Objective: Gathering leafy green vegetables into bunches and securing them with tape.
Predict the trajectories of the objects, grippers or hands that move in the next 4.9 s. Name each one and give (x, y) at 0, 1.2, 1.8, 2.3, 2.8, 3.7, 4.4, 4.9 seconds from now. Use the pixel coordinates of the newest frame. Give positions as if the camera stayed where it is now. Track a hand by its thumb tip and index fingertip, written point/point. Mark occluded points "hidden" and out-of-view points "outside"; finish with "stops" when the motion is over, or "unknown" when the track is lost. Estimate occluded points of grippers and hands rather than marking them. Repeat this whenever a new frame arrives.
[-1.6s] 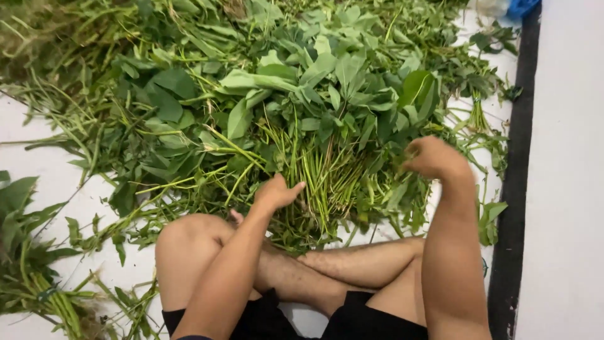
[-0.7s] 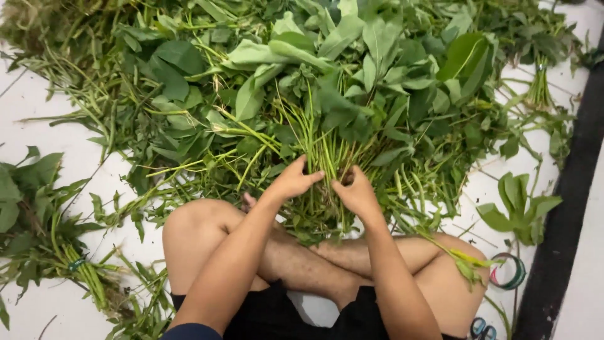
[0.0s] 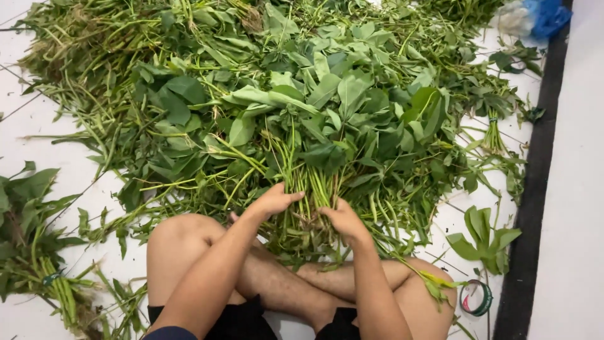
bunch of leafy greens: (319, 146) (324, 158) (372, 145) (304, 156) (415, 155) (364, 137) (232, 149) (229, 141)
left hand: (303, 196)/(296, 194) (303, 193)/(285, 188) (323, 205)/(311, 198) (310, 202)/(308, 198) (282, 188)/(277, 189) (308, 204)/(315, 202) (257, 156)/(258, 145) (260, 141)/(252, 126)
right hand: (320, 212)/(319, 204) (313, 209)/(316, 212) (371, 209)/(377, 227) (329, 223)/(333, 228) (432, 216)/(433, 216) (328, 213)/(337, 231) (309, 215)/(312, 196) (312, 200)/(314, 194)

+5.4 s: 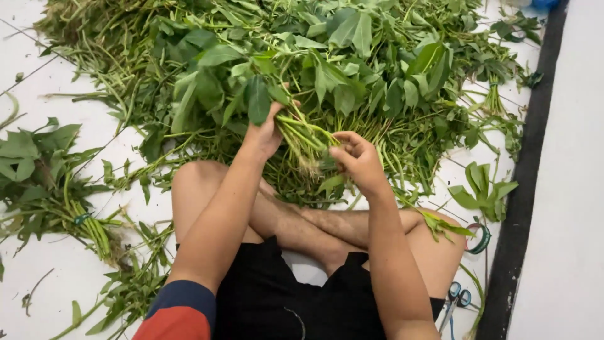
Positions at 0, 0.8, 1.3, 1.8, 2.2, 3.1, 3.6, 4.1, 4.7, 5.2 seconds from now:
bunch of leafy greens: (260, 94) (271, 109) (271, 105) (272, 106) (200, 95) (286, 117) (299, 114) (246, 95) (281, 113) (338, 122)
long green stem: hidden (298, 135) (289, 140) (371, 123) (491, 192) (313, 129) (327, 132) (436, 140) (450, 188) (375, 167)
left hand: (284, 96)/(285, 86) (292, 137)/(298, 131) (274, 113)/(297, 122) (296, 130)/(304, 144) (248, 114)/(255, 134) (319, 144)/(313, 164) (326, 154)/(317, 165) (306, 132)/(308, 128) (301, 130)/(306, 138) (358, 179)/(346, 190)
right hand: (329, 153)/(330, 138) (309, 163)/(308, 156) (304, 174)/(304, 162) (424, 165)/(428, 153) (547, 181)/(546, 167) (338, 152)/(341, 137) (335, 155)/(324, 143) (505, 166)/(504, 159) (560, 206)/(562, 190) (424, 136)/(419, 133)

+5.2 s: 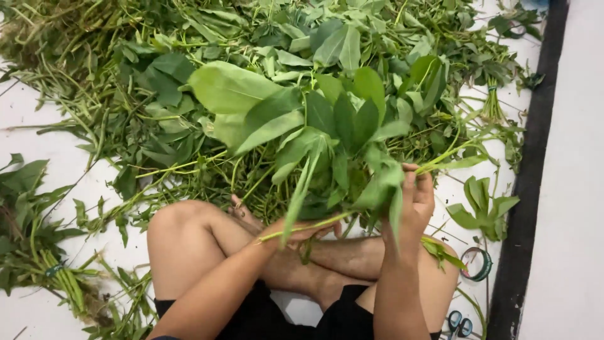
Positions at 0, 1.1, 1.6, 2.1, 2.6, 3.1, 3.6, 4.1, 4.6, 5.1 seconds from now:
bunch of leafy greens: (321, 156) (315, 163) (348, 167) (431, 182) (429, 188) (396, 184) (472, 216) (314, 156) (285, 162) (374, 187)
roll of green tape: (475, 264) (475, 264) (475, 264) (475, 264) (475, 264) (475, 264) (475, 264) (475, 264) (475, 264) (454, 253)
long green stem: (363, 208) hidden (393, 157) (470, 197) (464, 201) (409, 229) (460, 255) hidden hidden hidden
left hand: (346, 221)/(334, 229) (336, 206)/(317, 228) (345, 232)/(333, 238) (325, 193)/(334, 193) (315, 181)/(325, 200) (319, 183)/(326, 196) (330, 203)/(331, 192) (326, 201)/(325, 213) (298, 191)/(283, 205) (382, 230)/(378, 227)
right hand: (416, 174)/(411, 169) (328, 228)/(332, 216) (353, 187)/(352, 178) (387, 182)/(418, 174) (365, 187)/(403, 176) (323, 205)/(336, 201) (406, 186)/(418, 192) (303, 236)/(312, 218) (463, 284)/(471, 280) (439, 265)/(443, 260)

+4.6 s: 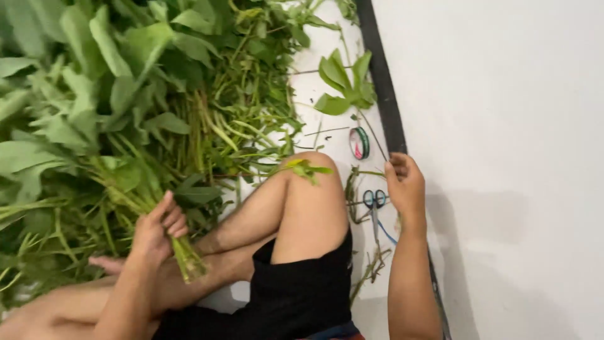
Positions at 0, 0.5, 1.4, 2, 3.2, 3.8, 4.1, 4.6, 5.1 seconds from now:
bunch of leafy greens: (118, 170) (241, 129) (280, 74) (76, 148) (129, 171) (121, 179) (132, 166) (162, 155) (147, 167)
roll of green tape: (359, 144) (358, 146) (380, 219) (146, 304) hidden outside outside outside outside
left hand: (167, 188)/(160, 216) (277, 172)/(276, 167) (296, 135)/(293, 135) (111, 208)/(128, 219) (131, 248)/(129, 217) (123, 248)/(136, 215) (138, 229)/(145, 198) (166, 224)/(163, 194) (154, 239)/(153, 217)
right hand: (385, 163)/(392, 153) (363, 152)/(364, 145) (397, 165)/(394, 160) (208, 197)/(210, 177) (117, 277)/(112, 275) (132, 266)/(96, 248) (142, 260)/(121, 233) (130, 266)/(114, 248) (134, 254)/(119, 238)

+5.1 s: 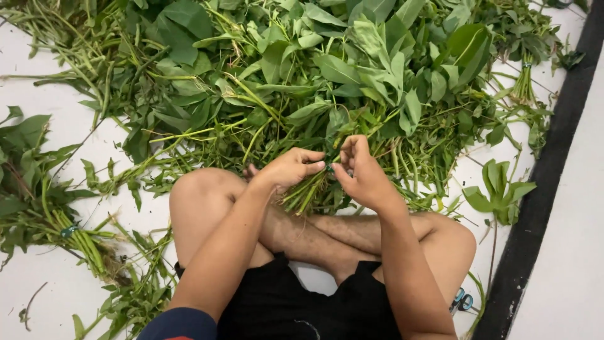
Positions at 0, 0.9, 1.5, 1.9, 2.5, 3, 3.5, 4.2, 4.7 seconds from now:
bunch of leafy greens: (359, 123) (358, 122) (360, 119) (358, 119) (353, 107) (357, 105) (358, 102) (346, 82) (344, 79)
roll of green tape: (336, 168) (346, 171) (350, 171) (345, 177) (342, 174) (340, 171) (345, 156) (347, 142) (340, 147)
left hand: (322, 167)/(324, 154) (333, 157)/(323, 171) (323, 155)/(328, 160) (320, 162)/(324, 161) (317, 157)/(322, 155) (326, 161)/(324, 158) (335, 154)/(324, 141) (336, 145)/(326, 129) (329, 144)/(321, 144)
right hand: (336, 165)/(342, 149) (340, 166)/(349, 148) (342, 168)/(349, 158) (338, 180)/(340, 169) (340, 178)/(344, 169) (328, 173)/(329, 168) (329, 186)/(337, 182) (321, 169)/(311, 172) (319, 170)/(321, 174)

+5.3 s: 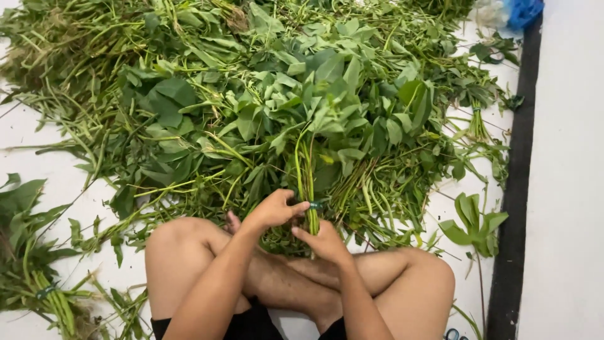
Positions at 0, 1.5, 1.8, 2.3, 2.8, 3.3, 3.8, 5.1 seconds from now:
bunch of leafy greens: (316, 142) (308, 156) (304, 155) (299, 157) (297, 165) (298, 162) stops
roll of green tape: (297, 201) (298, 212) stops
left hand: (307, 206)/(295, 213) (308, 213)/(300, 220) (301, 204)/(295, 219) (300, 204)/(292, 201) (304, 208)/(298, 213) (300, 213)/(300, 226) (303, 209)/(299, 212) (296, 204)/(284, 225)
right hand: (293, 226)/(302, 236) (306, 220)/(309, 229) (301, 224)/(307, 237) (303, 213)/(303, 229) (308, 215)/(315, 245) (298, 218)/(315, 210) (309, 218)/(308, 214) (308, 211)/(311, 206)

